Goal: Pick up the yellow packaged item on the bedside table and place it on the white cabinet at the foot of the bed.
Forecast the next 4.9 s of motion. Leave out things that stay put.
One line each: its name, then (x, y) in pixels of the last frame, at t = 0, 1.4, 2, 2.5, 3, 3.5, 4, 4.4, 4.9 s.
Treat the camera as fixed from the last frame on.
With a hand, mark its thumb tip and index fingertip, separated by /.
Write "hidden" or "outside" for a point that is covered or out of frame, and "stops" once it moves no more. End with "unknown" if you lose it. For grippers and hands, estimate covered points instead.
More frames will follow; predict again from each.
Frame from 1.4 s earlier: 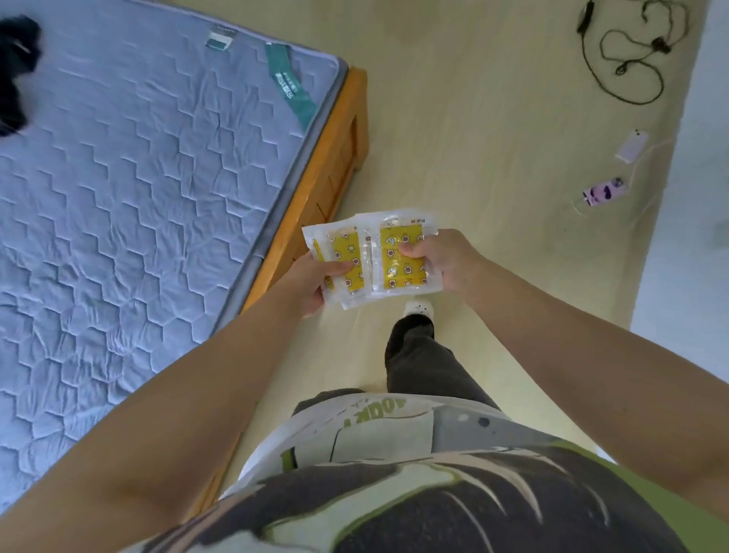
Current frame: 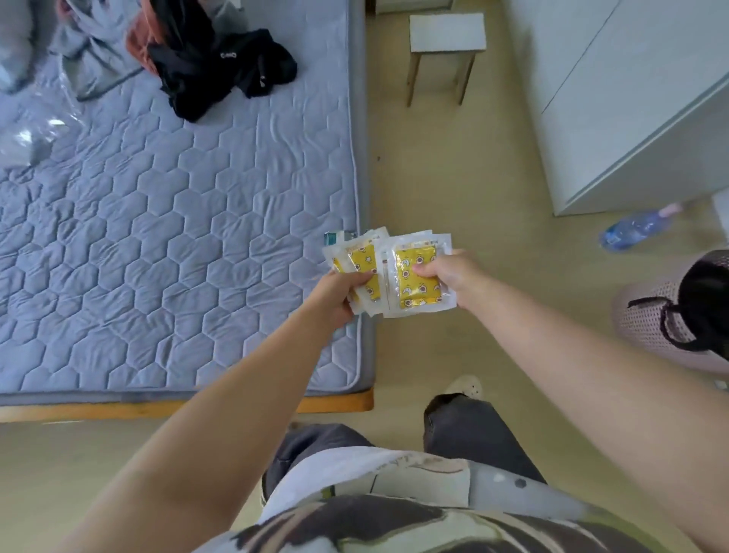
bunch of yellow and white packets: (360, 269) outside outside outside outside outside outside hidden hidden
bunch of yellow and white packets: (418, 275) outside outside outside outside outside outside hidden hidden
left hand: (374, 280)/(375, 269) outside outside outside outside outside outside outside outside
right hand: (410, 270)/(421, 259) outside outside outside outside outside outside outside outside

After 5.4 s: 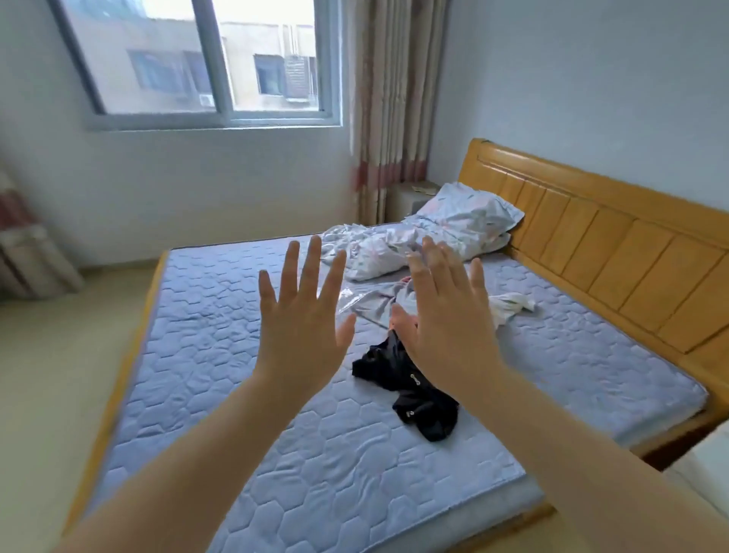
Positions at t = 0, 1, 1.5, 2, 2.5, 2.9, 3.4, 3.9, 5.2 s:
left hand: (351, 317)/(336, 256) outside outside outside outside (66, 111)/(58, 92) (144, 99)/(142, 84) (222, 107)/(224, 94) (399, 134)/(404, 125)
right hand: (396, 301)/(412, 259) outside outside outside outside (71, 111)/(85, 105) (144, 97)/(155, 92) (223, 107)/(233, 104) (404, 137)/(412, 135)

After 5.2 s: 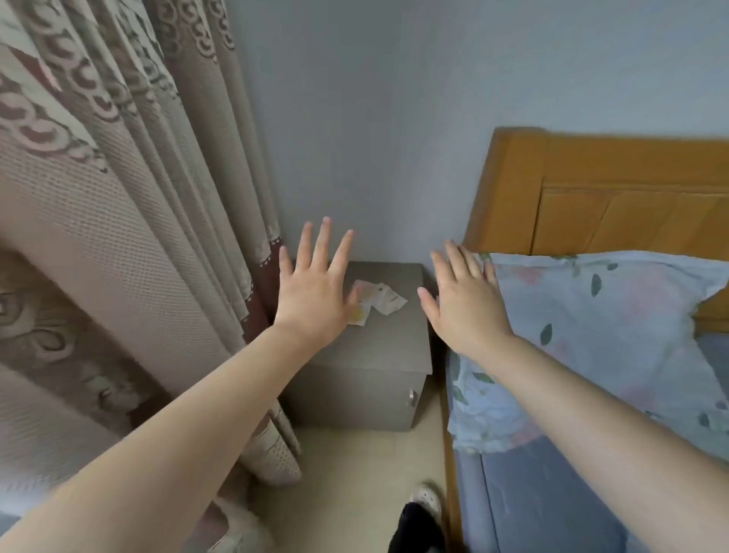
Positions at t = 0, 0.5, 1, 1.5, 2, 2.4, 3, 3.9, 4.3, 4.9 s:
yellow and white packet: (358, 314) (358, 314) (352, 317) (352, 315) (351, 322) (370, 331) outside hidden hidden hidden
pair of yellow and white packets: (378, 296) (378, 296) (367, 291) (385, 308) (389, 309) (396, 346) outside hidden hidden hidden
left hand: (360, 277)/(346, 223) (351, 291)/(344, 272) (353, 321)/(348, 316) (355, 320)/(348, 309) (348, 319)/(348, 318) (373, 333)/(374, 326) outside unknown
right hand: (422, 284)/(437, 247) (376, 279)/(381, 265) (374, 306)/(370, 297) (383, 306)/(395, 296) (382, 306)/(390, 308) (389, 342)/(388, 342) outside unknown

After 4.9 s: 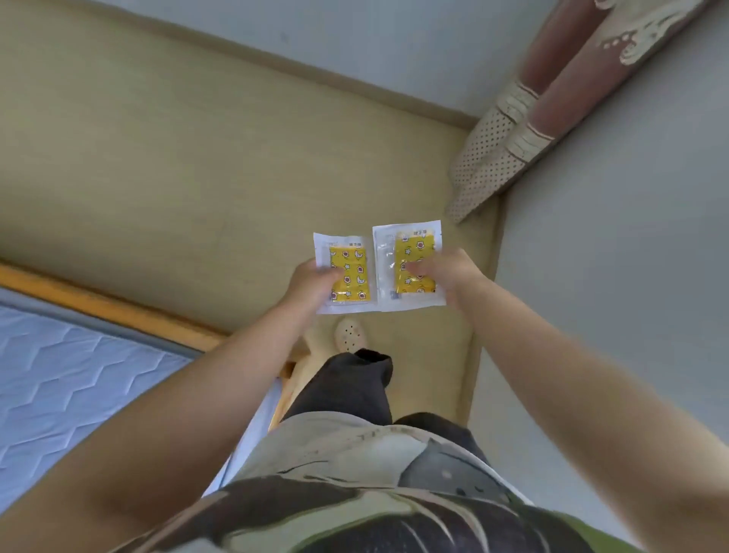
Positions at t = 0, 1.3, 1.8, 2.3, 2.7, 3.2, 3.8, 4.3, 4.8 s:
yellow and white packet: (346, 273) outside outside outside outside outside outside outside hidden
pair of yellow and white packets: (411, 265) outside outside outside outside outside outside outside hidden
left hand: (340, 269)/(343, 264) outside outside outside outside outside outside outside unknown
right hand: (396, 269)/(409, 266) outside outside outside outside outside outside outside unknown

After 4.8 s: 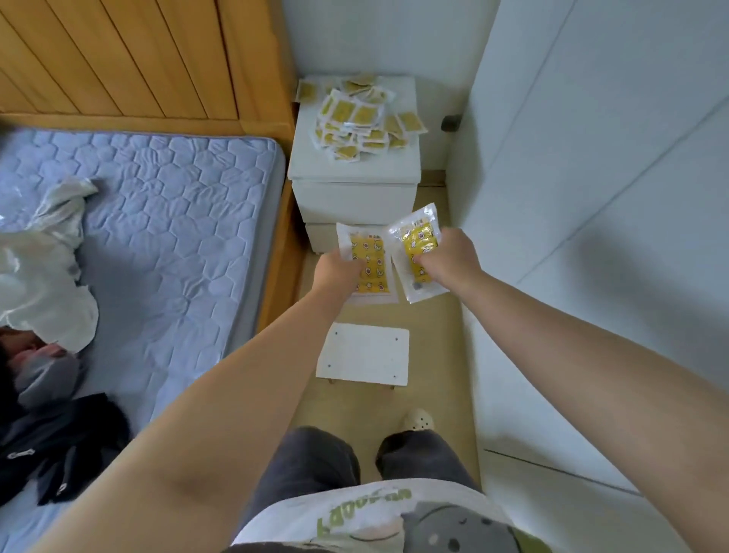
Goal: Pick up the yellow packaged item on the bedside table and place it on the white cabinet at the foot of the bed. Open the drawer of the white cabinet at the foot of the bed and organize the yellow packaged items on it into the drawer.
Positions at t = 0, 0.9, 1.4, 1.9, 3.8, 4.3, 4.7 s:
yellow and white packet: (368, 263) (328, 152) (334, 146) stops
pair of yellow and white packets: (418, 252) (393, 153) stops
left hand: (360, 261)/(358, 259) (321, 152)/(320, 156) (331, 152)/(333, 164) (336, 186)/(342, 190) (332, 198)/(336, 199) (335, 194)/(337, 205) (332, 214)/(328, 227)
right hand: (420, 259)/(423, 257) (387, 151)/(398, 154) (398, 152)/(395, 168) (384, 192)/(381, 197) (367, 193)/(369, 201) (368, 195)/(372, 207) (369, 217)/(374, 232)

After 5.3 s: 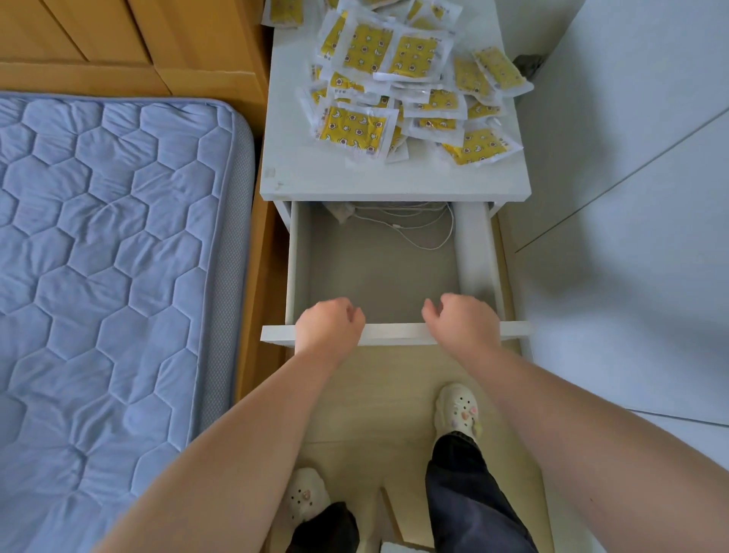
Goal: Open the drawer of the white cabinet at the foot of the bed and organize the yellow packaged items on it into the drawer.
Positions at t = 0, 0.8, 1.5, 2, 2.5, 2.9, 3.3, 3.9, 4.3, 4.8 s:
bunch of yellow and white packets: (412, 56) (412, 56) (412, 56) (412, 56) (412, 56) (396, 66) (408, 71) (403, 64) (415, 60) (468, 139)
white cabinet drawer: (393, 296) (392, 317) (394, 322) (395, 272) stops
left hand: (353, 304)/(348, 319) (319, 317)/(315, 298) (309, 319)/(295, 297) (360, 199)/(371, 165) (375, 120)/(359, 79) (375, 121)/(350, 76) (379, 121)/(344, 64) (379, 121)/(349, 65) (378, 120)/(353, 94) (395, 165)/(362, 119)
right hand: (433, 297)/(449, 321) (488, 332)/(487, 321) (476, 308)/(489, 313) (450, 202)/(454, 181) (418, 84)/(424, 44) (402, 89)/(404, 56) (413, 81)/(411, 56) (398, 99)/(403, 79) (444, 72)/(428, 33) (468, 161)/(472, 122)

